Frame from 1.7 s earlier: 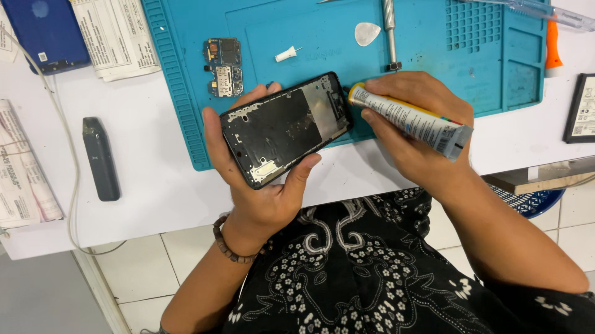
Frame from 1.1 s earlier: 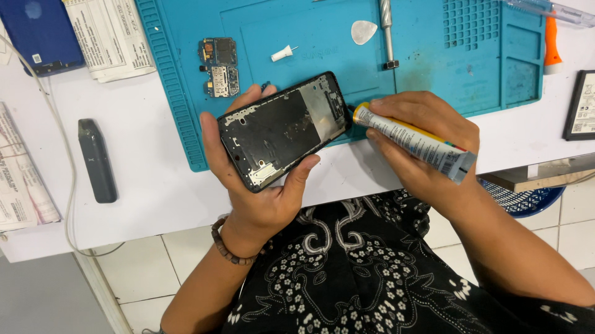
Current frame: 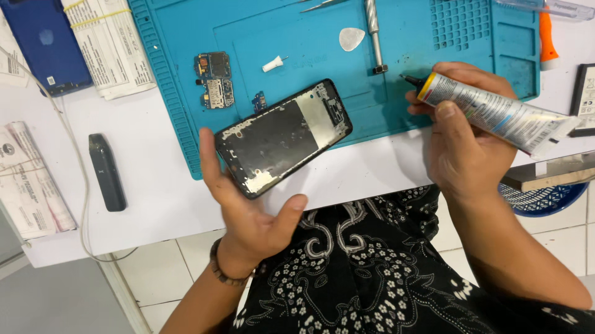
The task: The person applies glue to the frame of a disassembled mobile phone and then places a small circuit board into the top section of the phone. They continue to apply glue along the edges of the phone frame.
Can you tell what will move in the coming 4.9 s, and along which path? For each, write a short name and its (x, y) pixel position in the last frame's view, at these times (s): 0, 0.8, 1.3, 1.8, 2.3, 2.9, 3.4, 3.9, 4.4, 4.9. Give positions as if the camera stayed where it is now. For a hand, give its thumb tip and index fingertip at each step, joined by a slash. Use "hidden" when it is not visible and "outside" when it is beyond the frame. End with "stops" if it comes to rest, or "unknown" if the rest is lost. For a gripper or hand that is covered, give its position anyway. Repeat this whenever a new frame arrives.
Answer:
black phone frame: (284, 138) (310, 170) (316, 144) (315, 140) stops
yellow and silver glue tube: (493, 111) (494, 137) (439, 129) (383, 112) (377, 111) (377, 123) (385, 141) (391, 157) (399, 171) (405, 183)
left hand: (297, 195)/(206, 135) (303, 179)/(303, 137) (310, 147)/(270, 72) (310, 133)/(287, 88) (311, 131)/(288, 90) stops
right hand: (440, 105)/(458, 79) (414, 131)/(442, 105) (377, 118)/(392, 90) (336, 102)/(345, 84) (333, 100)/(341, 82) (335, 112)/(341, 96) (345, 129)/(349, 113) (351, 145)/(358, 128) (360, 158)/(365, 143) (366, 169)/(369, 151)

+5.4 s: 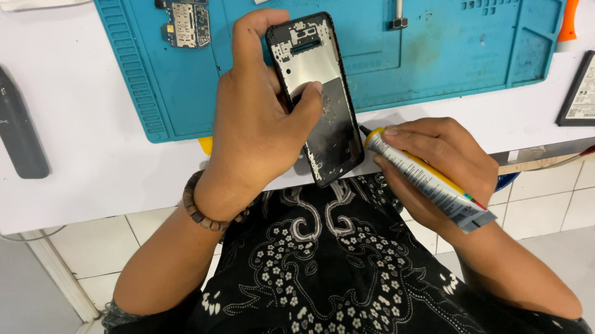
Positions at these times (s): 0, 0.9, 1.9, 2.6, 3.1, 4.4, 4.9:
black phone frame: (316, 98) (304, 88) outside outside outside outside (297, 70)
yellow and silver glue tube: (428, 178) (418, 196) (456, 89) (467, 87) (473, 83) (560, 63) (570, 57)
left hand: (311, 86)/(284, 20) (300, 76)/(273, 14) outside outside outside outside (295, 59)/outside
right hand: (378, 159)/(388, 137) (373, 178)/(377, 156) (377, 87)/(397, 53) (386, 87)/(413, 64) (394, 77)/(419, 59) (505, 36)/(554, 13) (521, 24)/(571, 6)

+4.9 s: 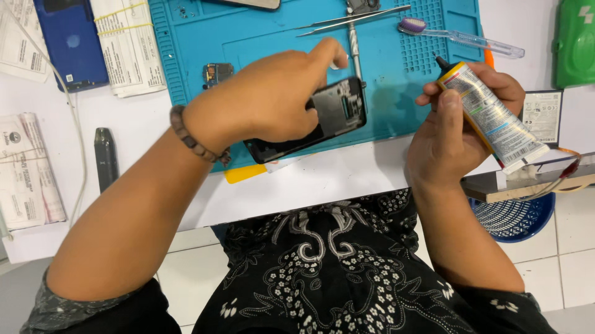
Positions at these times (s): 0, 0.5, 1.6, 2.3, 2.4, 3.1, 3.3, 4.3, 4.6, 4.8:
black phone frame: (305, 121) (304, 126) (317, 140) (315, 138) (317, 136) (319, 138) stops
yellow and silver glue tube: (489, 114) (481, 108) (371, 103) (357, 101) (358, 102) (381, 99) (387, 97) (431, 99) (441, 100) (447, 101)
left hand: (304, 114)/(337, 74) (320, 122)/(348, 75) (302, 182)/(310, 84) (297, 168)/(304, 79) (297, 169)/(304, 81) (304, 179)/(305, 81) stops
right hand: (454, 93)/(484, 83) (448, 91)/(471, 76) (329, 112)/(335, 96) (316, 111)/(323, 95) (317, 111)/(323, 94) (339, 105)/(344, 93) (348, 102)/(354, 91) (391, 100)/(399, 90) (402, 98)/(408, 91) (406, 99)/(412, 91)

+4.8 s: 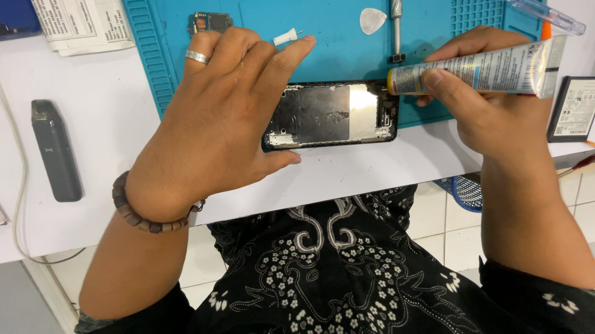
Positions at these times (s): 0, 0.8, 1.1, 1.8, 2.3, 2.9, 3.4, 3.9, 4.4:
black phone frame: (327, 114) (328, 114) (328, 114) (329, 113) (330, 114) (353, 111) stops
yellow and silver glue tube: (476, 71) (477, 98) (476, 111) (453, 121) (433, 119) (426, 118) (417, 116) (405, 110) (395, 101)
left hand: (300, 161)/(306, 44) (299, 161)/(306, 45) (299, 163)/(306, 45) (297, 161)/(307, 45) (303, 172)/(302, 44) (301, 84)/outside (314, 77)/(291, 12) (326, 67)/(299, 21) (333, 68)/(309, 16)
right hand: (426, 69)/(434, 59) (427, 96)/(434, 86) (425, 113)/(427, 105) (404, 127)/(406, 116) (383, 130)/(385, 117) (376, 128)/(377, 115) (363, 131)/(366, 114) (351, 124)/(354, 107) (340, 114)/(342, 94)

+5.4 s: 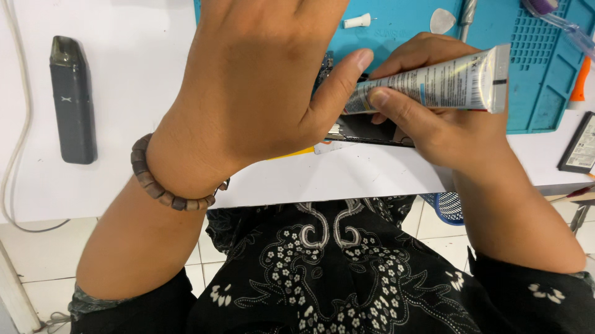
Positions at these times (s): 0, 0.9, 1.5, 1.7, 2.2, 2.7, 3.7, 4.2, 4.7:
yellow and silver glue tube: (430, 86) (447, 53) (507, 17) (515, 19) (502, 30) (504, 28) (497, 51) (495, 68) (524, 43)
left hand: (364, 50)/(329, 22) (360, 30)/(330, 4) (364, 20)/(367, 15) (376, 35)/(367, 41) (357, 27)/(368, 51) (347, 21)/(338, 25) (162, 56)/(131, 66) (173, 87)/(155, 100) (203, 66)/(189, 58)
right hand: (372, 91)/(379, 77) (393, 48)/(405, 38) (475, 31)/outside (482, 27)/outside (466, 43)/(464, 5) (478, 30)/outside (490, 58)/(481, 31) (460, 77)/(489, 35) (557, 50)/outside

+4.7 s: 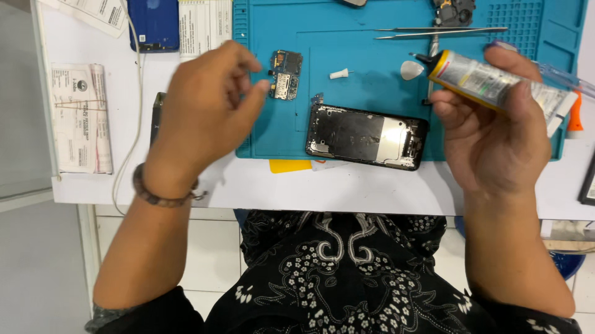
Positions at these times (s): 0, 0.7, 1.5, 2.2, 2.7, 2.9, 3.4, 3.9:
yellow and silver glue tube: (497, 87) outside (408, 61) (407, 63) (409, 61) (399, 66) (395, 69) (412, 84)
small white glue cap: (339, 74) (360, 30) (347, 26) (350, 28) (349, 41) (358, 52) (368, 48) (369, 73)
left hand: (266, 88)/(258, 82) (356, 40)/(347, 39) (339, 30)/(344, 39) (344, 32)/(345, 42) (348, 34)/(339, 61) (359, 48)/(335, 74) (366, 45)/(343, 73) (376, 76)/(365, 71)
right hand: (517, 91)/(491, 59) (488, 30)/outside (397, 76)/(389, 46) (394, 80)/(388, 46) (391, 77)/(399, 33) (387, 80)/(387, 40) (385, 84)/(390, 41) (402, 98)/(388, 86)

